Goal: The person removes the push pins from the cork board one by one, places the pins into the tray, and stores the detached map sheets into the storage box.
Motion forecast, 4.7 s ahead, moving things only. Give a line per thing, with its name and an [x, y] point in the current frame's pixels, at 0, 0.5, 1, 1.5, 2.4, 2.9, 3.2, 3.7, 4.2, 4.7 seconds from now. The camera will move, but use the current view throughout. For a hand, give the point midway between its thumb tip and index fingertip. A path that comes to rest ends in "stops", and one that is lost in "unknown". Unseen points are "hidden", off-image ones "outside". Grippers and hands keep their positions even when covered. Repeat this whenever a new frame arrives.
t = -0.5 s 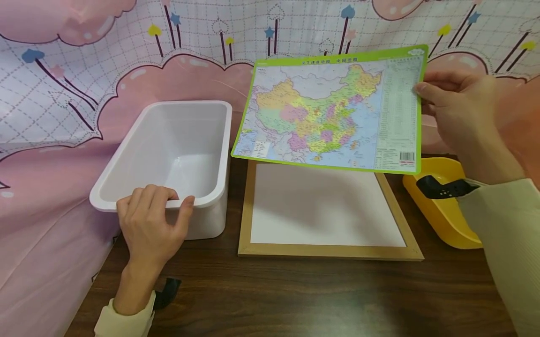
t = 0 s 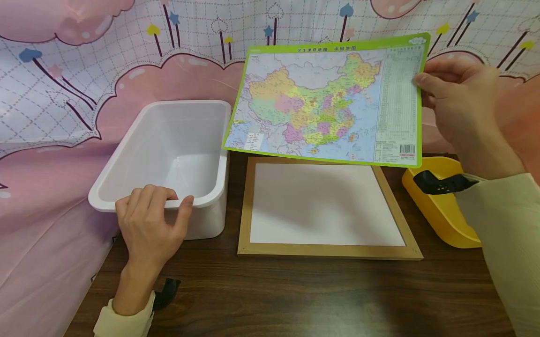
green-bordered map sheet of China: [327, 101] [298, 97] [253, 97] [245, 106] [232, 130] [227, 140] [223, 141] [219, 147] [202, 175] [202, 175]
right hand: [416, 72] [386, 64] [338, 65] [321, 69] [293, 85] [284, 92] [279, 95] [265, 99] [272, 101] [275, 101]

